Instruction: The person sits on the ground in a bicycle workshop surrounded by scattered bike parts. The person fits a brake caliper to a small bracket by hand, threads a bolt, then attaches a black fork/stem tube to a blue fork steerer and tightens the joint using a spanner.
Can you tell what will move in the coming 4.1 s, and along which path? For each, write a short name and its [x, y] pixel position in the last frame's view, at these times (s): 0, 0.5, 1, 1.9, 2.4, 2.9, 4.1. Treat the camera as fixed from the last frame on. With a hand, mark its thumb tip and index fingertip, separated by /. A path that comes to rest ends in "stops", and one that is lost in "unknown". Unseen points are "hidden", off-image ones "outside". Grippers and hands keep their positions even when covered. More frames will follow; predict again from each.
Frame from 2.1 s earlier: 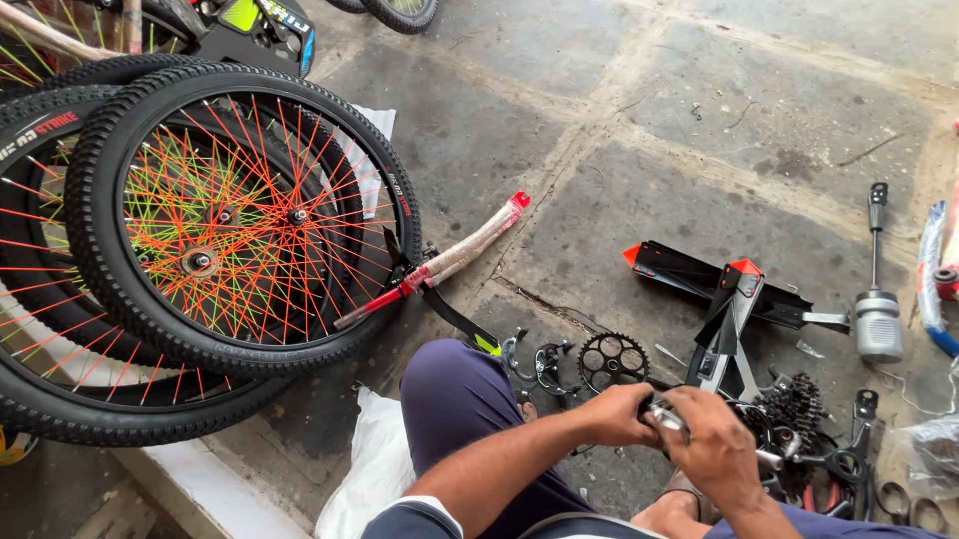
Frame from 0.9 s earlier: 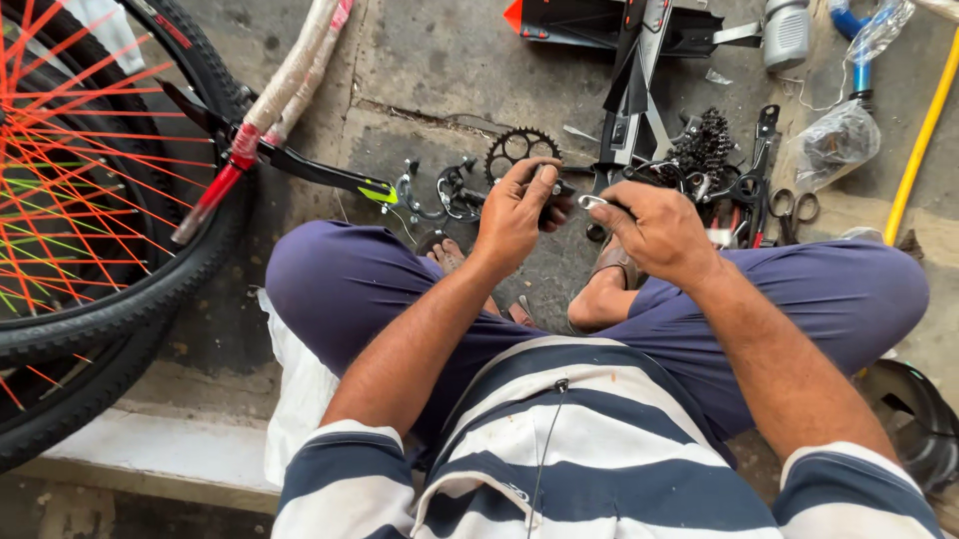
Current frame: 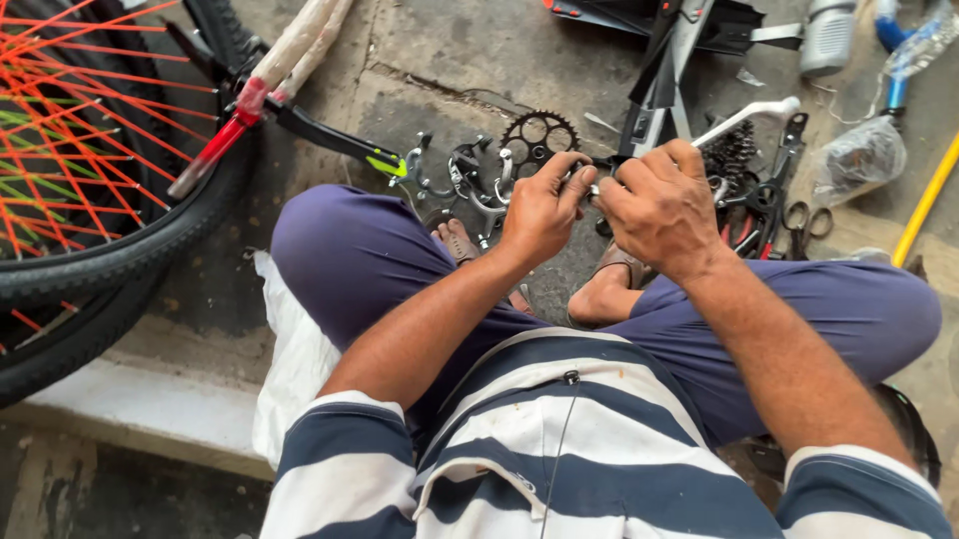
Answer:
silver spanner: [712, 132] [698, 182] [620, 202] [639, 140] [668, 163] [657, 184] [627, 225]
silver brake caliper: [577, 180] [581, 178] [583, 186] [576, 168] [588, 163] [591, 174] [563, 152]
left hand: [591, 171]/[587, 163] [588, 166]/[586, 159] [590, 176]/[588, 168] [628, 270]/[628, 256] [626, 267]/[641, 229] [629, 272]/[637, 244] [602, 208]/[593, 148]
right hand: [600, 206]/[616, 201] [596, 203]/[609, 201] [586, 201]/[590, 198] [623, 139]/[615, 126] [634, 164]/[635, 142] [619, 177]/[642, 170] [601, 206]/[606, 180]

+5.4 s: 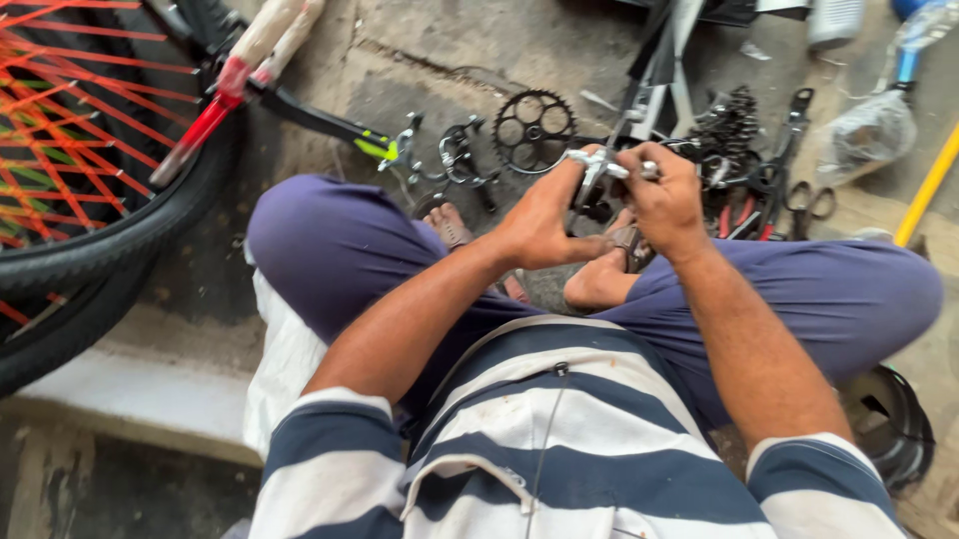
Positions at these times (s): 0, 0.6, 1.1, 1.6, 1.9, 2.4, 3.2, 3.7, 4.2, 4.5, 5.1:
silver spanner: [649, 169] [768, 94] [630, 176] [655, 185] [716, 158] [739, 103] [649, 155] [714, 54] [761, 122] [715, 167] [636, 175]
silver brake caliper: [593, 183] [602, 187] [600, 186] [601, 185] [605, 183] [612, 208] [602, 174] [604, 203] [604, 211] [608, 213] [505, 74]
left hand: [605, 247]/[602, 145] [606, 254]/[619, 159] [607, 245]/[612, 154] [608, 252]/[610, 182] [608, 252]/[610, 187] [602, 269]/[628, 196] [611, 229]/[636, 166] [602, 252]/[618, 205] [597, 266]/[626, 202] [600, 266]/[629, 212] [547, 98]/[477, 61]
right hand: [621, 160]/[624, 166] [630, 190]/[642, 169] [636, 191]/[633, 182] [629, 183]/[627, 174] [646, 194]/[654, 182] [662, 202]/[653, 177] [645, 162]/[646, 145] [660, 186]/[647, 164] [650, 209]/[655, 187] [645, 209]/[648, 192] [612, 180]/[623, 168]

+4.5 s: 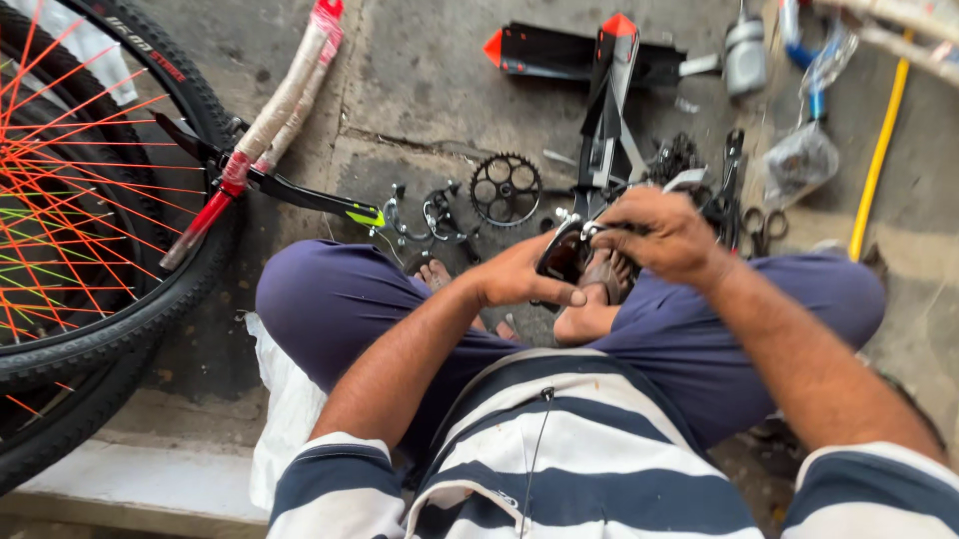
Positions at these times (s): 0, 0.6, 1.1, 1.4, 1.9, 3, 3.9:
silver spanner: [656, 198] [598, 217] [614, 249] [604, 244] [600, 252] hidden hidden
silver brake caliper: [566, 243] [452, 142] [389, 179] [374, 155] stops
black brake caliper: [441, 213] [441, 213] [441, 213] [435, 204] [426, 190] [379, 177] [379, 177]
left hand: [575, 296]/[594, 247] [509, 158]/[447, 136] [437, 180]/[357, 147] [475, 197]/[453, 172] [458, 201]/[459, 201] [526, 189]/[509, 150] [537, 204]/[525, 164]
right hand: [605, 240]/[605, 226] [578, 222]/[586, 212] [571, 254]/[572, 244] [564, 250]/[566, 240] [561, 258]/[563, 247] [614, 247]/[614, 251] [597, 216]/[606, 196]

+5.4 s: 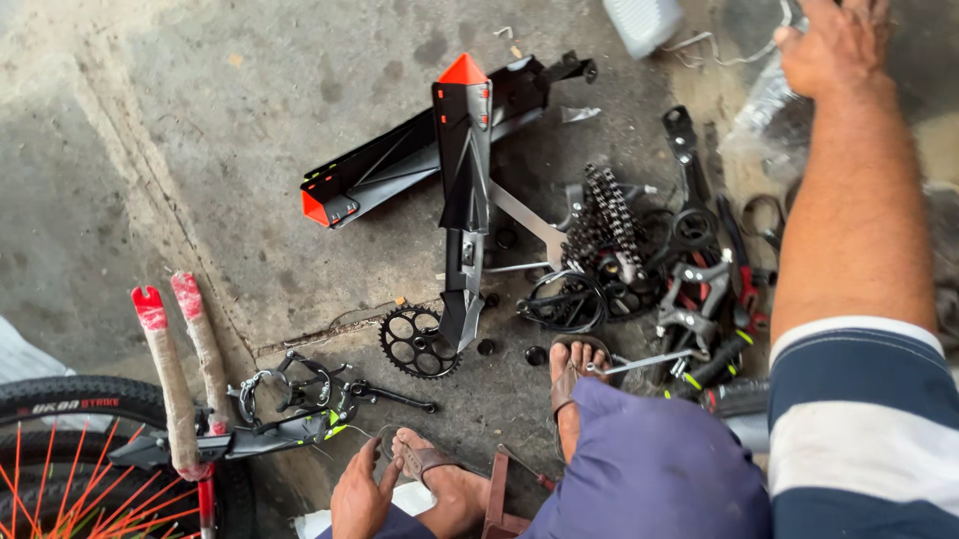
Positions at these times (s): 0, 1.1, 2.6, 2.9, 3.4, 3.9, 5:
blue fork with wrapped legs: [809, 12] [894, 290] outside outside outside outside outside
black headset locknut: hidden outside [389, 538] [394, 530] [444, 494] outside outside
black headset bearing cups: hidden outside [359, 537] outside outside outside outside
left hand: [398, 461]/[375, 438] [433, 471]/[411, 434] outside outside outside outside outside
right hand: [770, 29]/outside [935, 417]/outside outside/[377, 519] outside/[394, 519] [436, 520]/[450, 500] outside outside

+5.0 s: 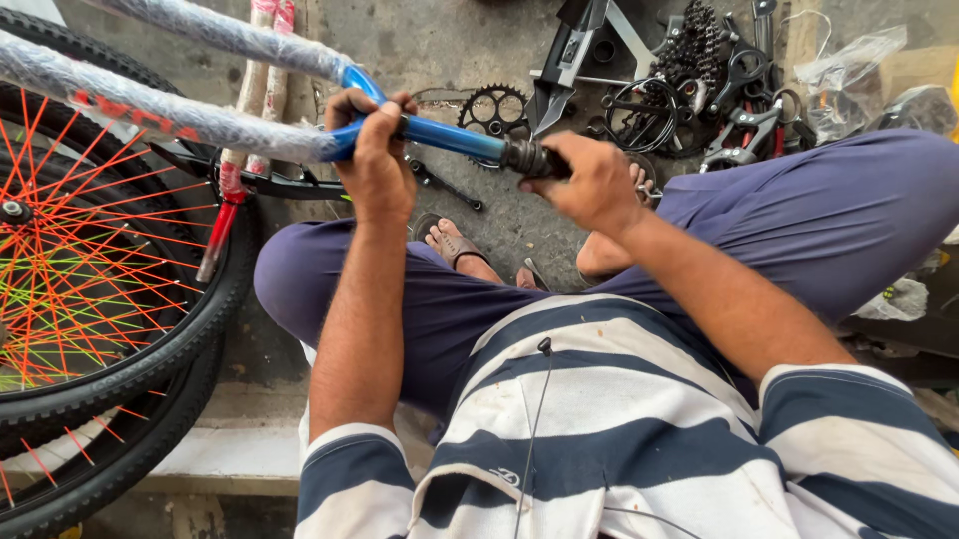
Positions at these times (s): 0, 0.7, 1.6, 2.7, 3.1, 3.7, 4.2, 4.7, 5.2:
black headset locknut: [556, 163] [546, 159] [534, 145] [539, 137] [539, 144] [546, 141] stops
black headset bearing cups: [526, 156] [521, 152] [514, 141] stops
right hand: [522, 186]/[538, 156] [550, 151]/[542, 153] [553, 127]/[554, 137] [545, 144]/[532, 117] [537, 153]/[534, 117] [543, 149]/[545, 119] [540, 139]/[524, 120] [546, 137]/[534, 135] [545, 138]/[528, 132]

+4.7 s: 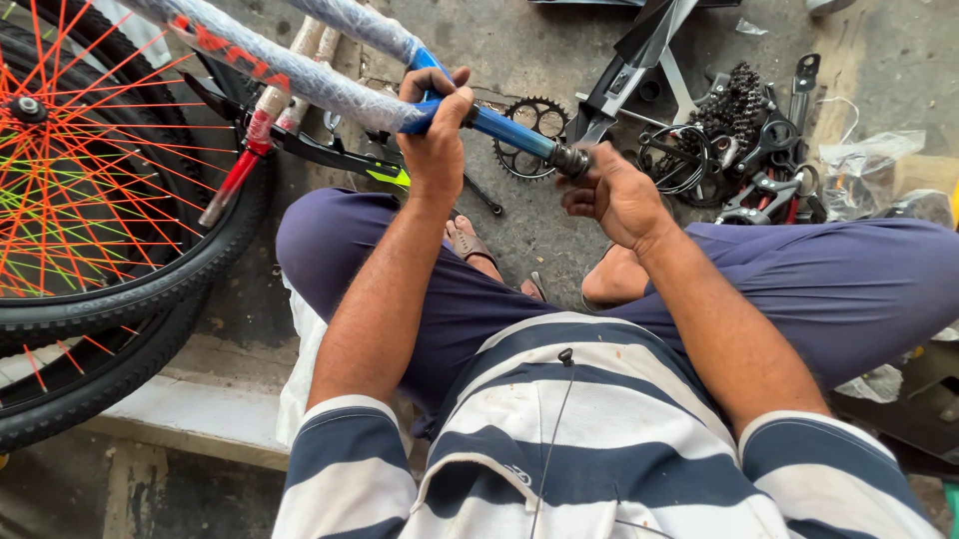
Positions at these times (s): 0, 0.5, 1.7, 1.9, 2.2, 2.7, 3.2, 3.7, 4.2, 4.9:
blue fork with wrapped legs: [424, 96] [427, 96] [426, 93] [430, 93] [428, 90] [425, 90] [436, 87] [410, 74] [466, 80] [432, 73]
black headset locknut: [584, 168] [584, 166] hidden hidden [592, 233] stops
black headset bearing cups: [566, 159] [567, 158] [568, 155] [573, 155] [572, 156] [582, 152] [588, 164] [608, 166] [599, 105] [601, 144]
left hand: [462, 92]/[448, 90] [461, 94]/[448, 90] [461, 91]/[448, 87] [467, 90]/[452, 85] [465, 88]/[452, 84] [462, 84]/[449, 81] [474, 87]/[458, 82] [451, 68]/[435, 65] [506, 75]/[498, 84] [470, 51]/[479, 60]
right hand: [593, 160]/[579, 156] [593, 161]/[575, 152] [612, 132]/[625, 143] [617, 106]/[585, 109] [591, 128]/[562, 146] [600, 146]/[593, 135] [588, 149]/[568, 145] [588, 161]/[585, 158] [596, 105]/[592, 114] [615, 206]/[638, 190]

